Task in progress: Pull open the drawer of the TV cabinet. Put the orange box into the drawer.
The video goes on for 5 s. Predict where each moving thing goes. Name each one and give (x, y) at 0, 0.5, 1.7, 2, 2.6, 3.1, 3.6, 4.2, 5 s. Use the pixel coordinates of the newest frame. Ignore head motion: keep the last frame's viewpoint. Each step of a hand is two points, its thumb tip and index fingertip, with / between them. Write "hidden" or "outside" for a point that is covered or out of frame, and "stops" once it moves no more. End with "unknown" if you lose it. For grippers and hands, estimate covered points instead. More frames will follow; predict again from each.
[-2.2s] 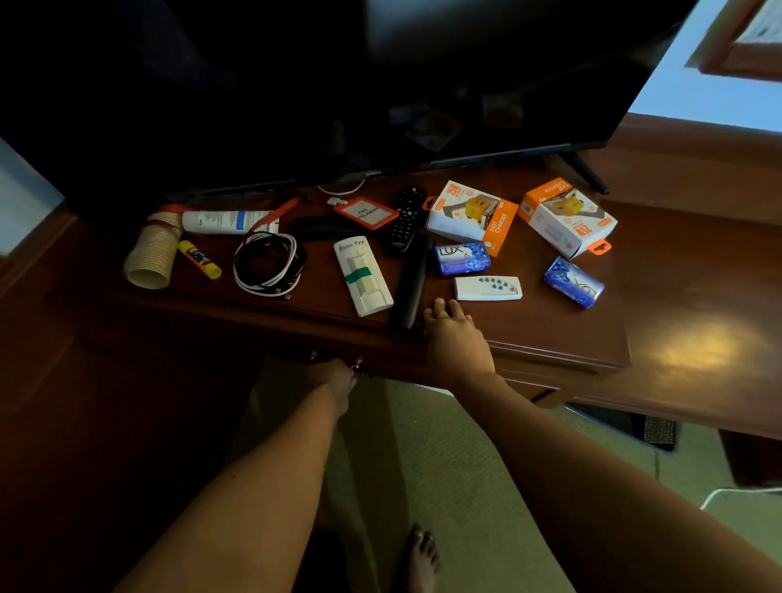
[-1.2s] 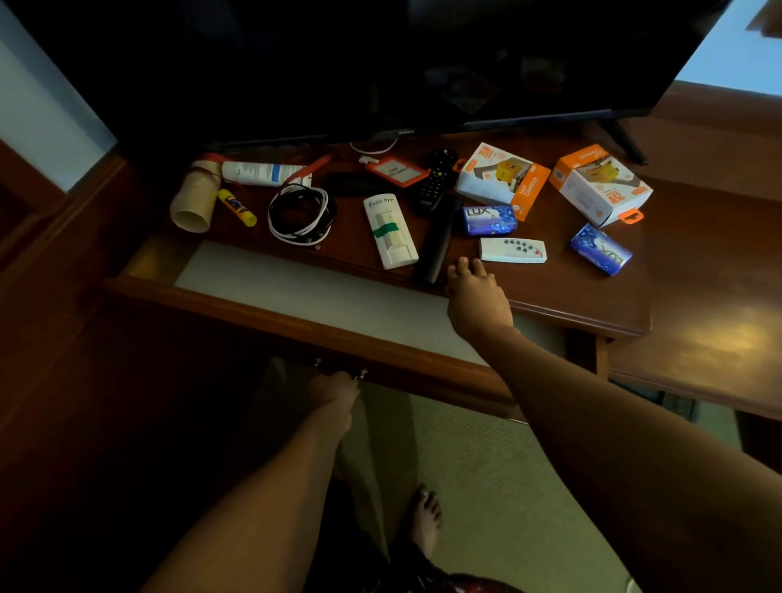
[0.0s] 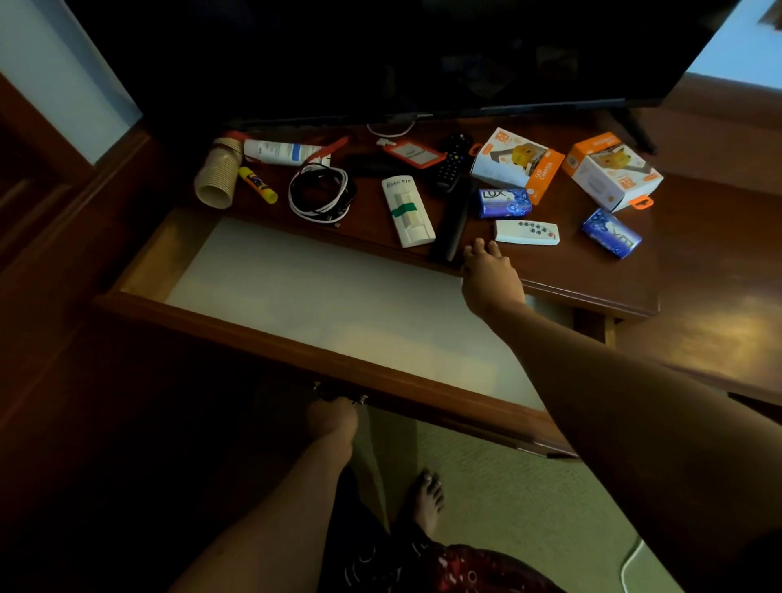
wooden drawer with white lining: (360, 312) (360, 317) (364, 320) (370, 323) (375, 322) (368, 328) (365, 334) (454, 319) (454, 319)
left hand: (338, 406)/(340, 405) (336, 417)/(339, 415) (314, 404)/(312, 405) (340, 365)/(303, 339) (403, 371)/(398, 383) (401, 385)/(393, 396) (401, 399)/(392, 415) (462, 323)/(465, 312) (560, 175)/(560, 141)
right hand: (476, 271)/(471, 239) (475, 269)/(472, 238) (470, 272)/(470, 240) (472, 277)/(470, 237) (474, 277)/(470, 239) (476, 277)/(470, 240) (473, 279)/(468, 241) (510, 279)/(502, 279) (629, 185)/(626, 169)

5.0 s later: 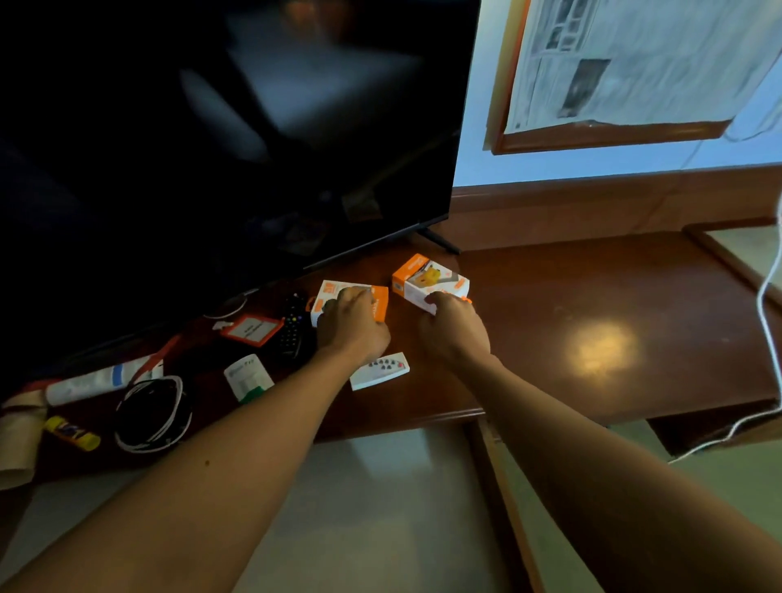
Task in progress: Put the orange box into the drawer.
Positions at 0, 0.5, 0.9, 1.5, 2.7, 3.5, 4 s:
orange and white charger box: (348, 300) (355, 304) (350, 300) (373, 293) (375, 283) (378, 394) (376, 507)
orange and white charger box: (430, 282) (425, 283) (424, 283) (425, 289) (430, 275) (462, 391) (456, 501)
left hand: (378, 323)/(369, 292) (380, 284)/(350, 268) (385, 300)/(362, 279) (387, 279)/(360, 263) (403, 284)/(368, 254) (424, 411)/(371, 360) (417, 526)/(368, 465)
right hand: (434, 317)/(429, 299) (430, 288)/(440, 258) (424, 289)/(432, 268) (426, 267)/(442, 248) (405, 272)/(432, 246) (422, 386)/(467, 341) (417, 511)/(456, 447)

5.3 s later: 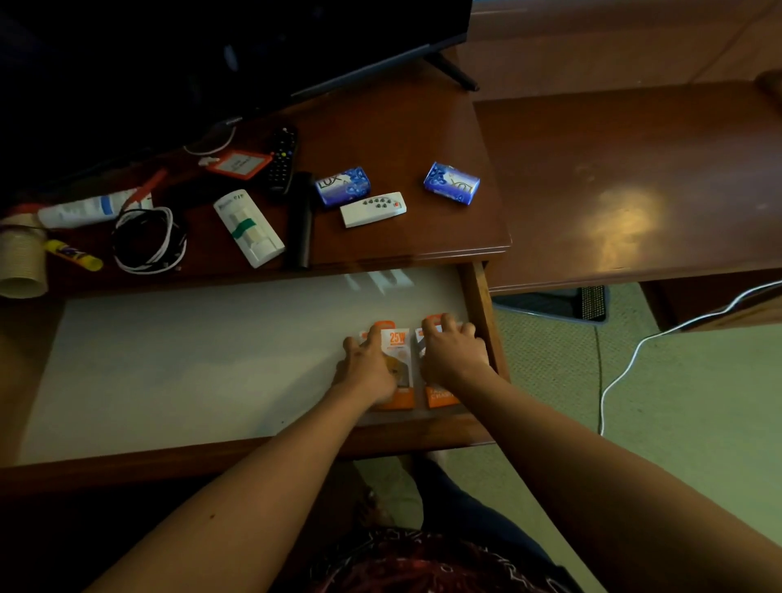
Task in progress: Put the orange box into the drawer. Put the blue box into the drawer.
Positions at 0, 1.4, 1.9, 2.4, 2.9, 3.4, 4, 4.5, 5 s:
orange and white charger box: (387, 367) (406, 377) stops
orange and white charger box: (445, 364) (457, 375) stops
blue Lux soap box: (342, 186) (342, 186) (358, 184) (355, 186) (379, 205) (359, 306) (317, 380) (323, 388) (338, 396)
blue Lux soap box: (451, 183) (451, 183) (444, 180) (443, 178) (443, 192) (407, 289) (347, 374) (351, 385) (361, 395)
left hand: (395, 371)/(385, 323) (410, 252)/(401, 221) (356, 203)/(355, 153) (351, 194)/(352, 162) (378, 214)/(378, 171) (363, 318)/(353, 287) (321, 383)/(304, 357) (322, 380)/(312, 364) (325, 398)/(324, 370)
right hand: (426, 362)/(430, 321) (429, 254)/(436, 227) (444, 199)/(449, 159) (445, 195)/(445, 162) (441, 209)/(446, 169) (400, 310)/(409, 274) (332, 381)/(345, 356) (336, 382)/(351, 359) (358, 399)/(358, 375)

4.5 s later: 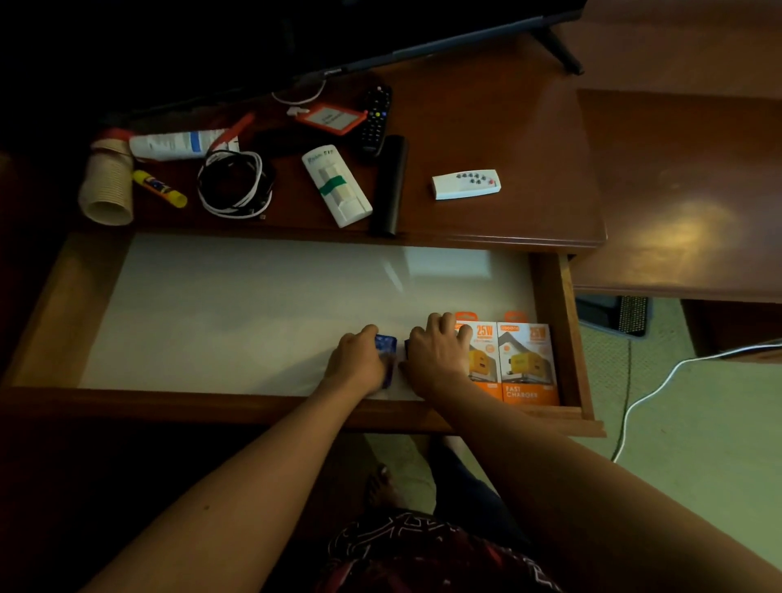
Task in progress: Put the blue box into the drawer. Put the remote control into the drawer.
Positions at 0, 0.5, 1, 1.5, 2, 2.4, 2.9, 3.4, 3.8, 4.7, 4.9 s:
blue Lux soap box: (382, 359) (397, 370) (399, 376) (400, 375) (395, 380) stops
blue Lux soap box: (413, 361) (423, 372) (424, 378) (423, 377) (428, 373) stops
small white remote: (466, 183) (466, 183) (466, 183) (466, 183) (466, 183) (466, 183) (467, 184) (479, 186) (473, 186) (455, 246) (424, 275)
slim black remote: (390, 185) (390, 185) (390, 185) (390, 185) (390, 185) (390, 185) (391, 177) (391, 177) (403, 177) (410, 275) (374, 303)
left hand: (390, 351)/(377, 334) (390, 369)/(389, 341) (397, 377)/(395, 354) (396, 377)/(397, 354) (404, 334)/(400, 305) (414, 207)/(409, 186) (413, 204)/(403, 174) (404, 197)/(388, 168) (408, 195)/(396, 170) (417, 295)/(407, 262) (382, 319)/(368, 286)
right hand: (404, 355)/(419, 334) (425, 375)/(425, 352) (424, 379)/(426, 361) (421, 375)/(425, 356) (422, 334)/(425, 303) (442, 233)/(451, 210) (435, 200)/(449, 162) (450, 205)/(453, 189) (456, 216)/(452, 167) (443, 268)/(470, 228) (411, 298)/(436, 256)

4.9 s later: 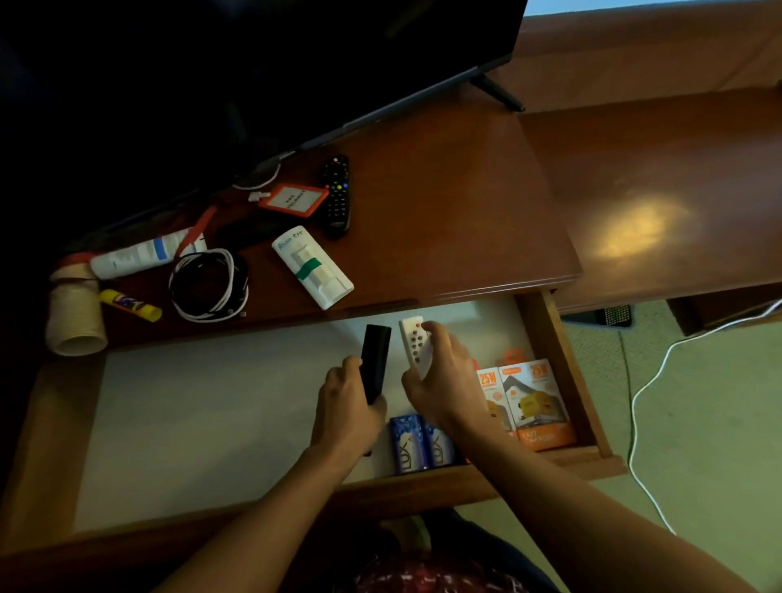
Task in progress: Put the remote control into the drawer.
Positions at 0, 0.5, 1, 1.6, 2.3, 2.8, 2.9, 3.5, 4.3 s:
small white remote: (417, 346) (370, 392) (373, 418) (375, 437) (378, 444) stops
slim black remote: (371, 379) (340, 421) (343, 424) (351, 422) stops
left hand: (383, 395)/(362, 363) (354, 422)/(324, 380) (343, 423)/(326, 380) (346, 426)/(337, 386) (350, 434)/(340, 390) (353, 433)/(342, 390) (348, 430)/(339, 392) (323, 280)/(303, 252) (333, 273)/(296, 245)
right hand: (408, 372)/(424, 323) (359, 415)/(363, 358) (359, 404)/(365, 384) (376, 417)/(374, 399) (383, 425)/(375, 407) (382, 425)/(377, 405) (380, 421)/(377, 399) (350, 250)/(351, 250) (321, 226)/(338, 215)

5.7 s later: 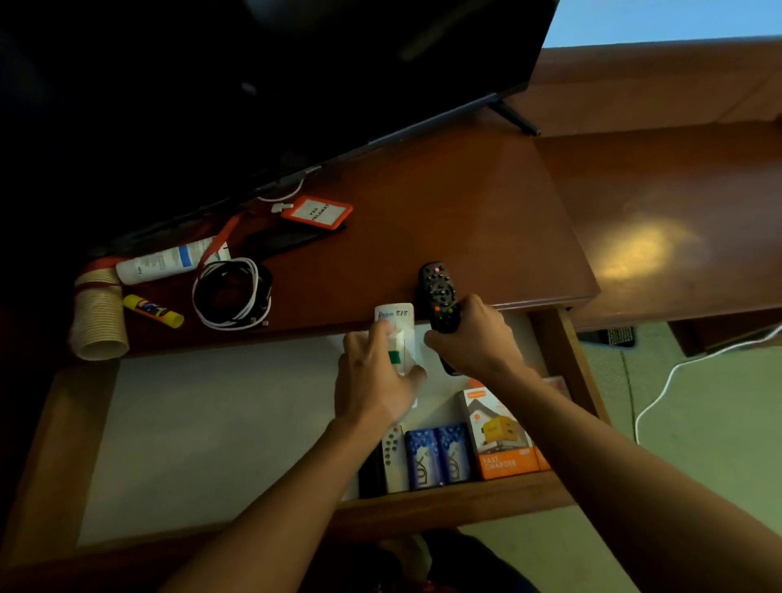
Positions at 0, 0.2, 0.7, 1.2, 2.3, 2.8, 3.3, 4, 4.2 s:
white remote with green tape: (396, 351) (414, 372) (428, 383) (435, 382) (433, 384) (437, 384) (439, 384) (447, 389) (447, 389)
black remote with colored buttons: (444, 317) (465, 338) (508, 351) (504, 343) (506, 344) (502, 359) (505, 359) (535, 360) (535, 360)
left hand: (419, 367)/(394, 328) (437, 395)/(416, 355) (430, 403)/(438, 365) (429, 397)/(446, 366) (454, 395)/(424, 363) (456, 394)/(429, 362) (458, 396)/(434, 366) (432, 336)/(416, 312) (376, 330)/(361, 311)
right hand: (433, 335)/(455, 318) (453, 369)/(473, 342) (512, 377)/(513, 340) (513, 365)/(504, 339) (520, 362)/(509, 346) (511, 360)/(500, 353) (505, 367)/(500, 354) (443, 319)/(442, 320) (403, 323)/(399, 325)

